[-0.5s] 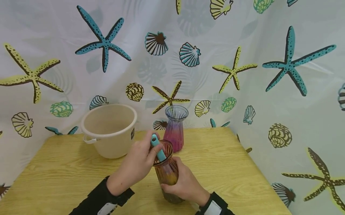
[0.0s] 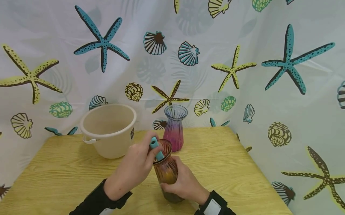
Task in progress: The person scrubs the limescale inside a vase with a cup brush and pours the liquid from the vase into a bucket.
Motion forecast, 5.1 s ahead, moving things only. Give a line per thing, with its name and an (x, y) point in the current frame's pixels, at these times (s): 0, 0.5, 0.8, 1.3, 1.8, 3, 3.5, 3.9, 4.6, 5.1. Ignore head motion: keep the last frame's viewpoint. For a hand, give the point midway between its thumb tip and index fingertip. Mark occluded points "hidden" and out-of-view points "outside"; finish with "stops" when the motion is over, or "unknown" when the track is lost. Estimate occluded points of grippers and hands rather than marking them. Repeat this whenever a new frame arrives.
sponge cup brush with teal handle: (161, 158) (158, 157) (159, 158) (159, 157) (158, 157) (135, 140) (105, 124) (107, 143) (139, 179) (142, 188)
left hand: (161, 142) (155, 136) (160, 139) (159, 144) (152, 137) (122, 116) (74, 105) (87, 145) (145, 193) (151, 214)

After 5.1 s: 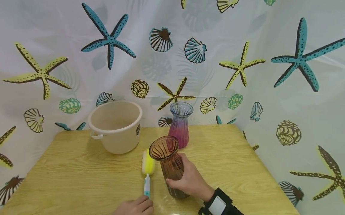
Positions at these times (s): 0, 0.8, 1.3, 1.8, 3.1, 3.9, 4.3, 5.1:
brown glass vase: (172, 167) (169, 167) (160, 153) (151, 134) (136, 118) (136, 118) (144, 120) (155, 126)
left hand: (156, 210) (164, 172) (163, 153) (153, 133) (141, 116) (144, 117) (147, 120) (154, 125)
right hand: (170, 163) (167, 162) (159, 150) (148, 132) (139, 114) (146, 115) (152, 122) (162, 127)

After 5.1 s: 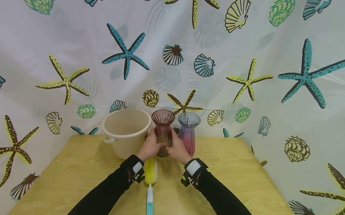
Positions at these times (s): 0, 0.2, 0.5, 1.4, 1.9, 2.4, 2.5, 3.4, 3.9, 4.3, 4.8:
blue and pink glass vase: (187, 134) (187, 134) (187, 134) (187, 134) (187, 134) (192, 134) (192, 135) (193, 136) (192, 140) (180, 145) (151, 156)
left hand: (162, 132) (162, 134) (160, 135) (166, 139) (181, 137) (185, 133) (185, 132) (187, 134) (186, 137) (173, 142) (145, 153)
right hand: (170, 135) (169, 136) (167, 137) (179, 141) (195, 136) (193, 132) (192, 132) (191, 134) (190, 137) (178, 142) (150, 151)

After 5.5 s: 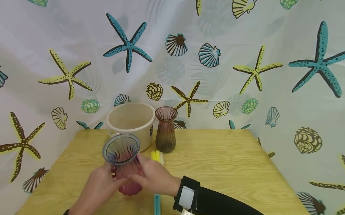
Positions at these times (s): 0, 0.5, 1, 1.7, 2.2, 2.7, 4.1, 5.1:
blue and pink glass vase: (127, 167) (132, 172) (143, 172) (156, 170) (161, 169) (164, 170) (165, 169) (167, 168)
sponge cup brush with teal handle: (157, 195) (157, 195) (168, 201) (177, 196) (183, 193) (188, 183) (188, 179) (208, 122)
left hand: (127, 165) (135, 170) (146, 168) (159, 167) (165, 165) (166, 168) stops
right hand: (133, 160) (137, 166) (148, 165) (161, 164) (166, 164) (186, 180) (184, 201) (220, 116)

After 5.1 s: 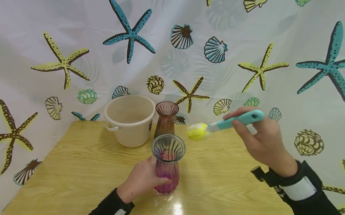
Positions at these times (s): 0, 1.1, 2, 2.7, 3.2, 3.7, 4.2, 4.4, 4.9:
sponge cup brush with teal handle: (222, 125) (189, 122) (181, 127) (176, 134) (170, 158) (173, 159) (168, 159) (167, 159) (171, 156)
right hand: (230, 117) (197, 102) (183, 111) (176, 120) (168, 146) (171, 145) (166, 145) (167, 144) (173, 140)

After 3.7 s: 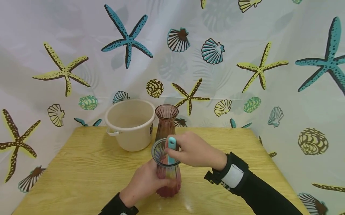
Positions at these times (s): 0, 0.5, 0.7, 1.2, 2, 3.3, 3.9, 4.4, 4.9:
sponge cup brush with teal handle: (171, 162) (166, 162) (165, 162) (169, 159) (165, 161) (164, 161) (168, 160) (168, 162) (164, 161)

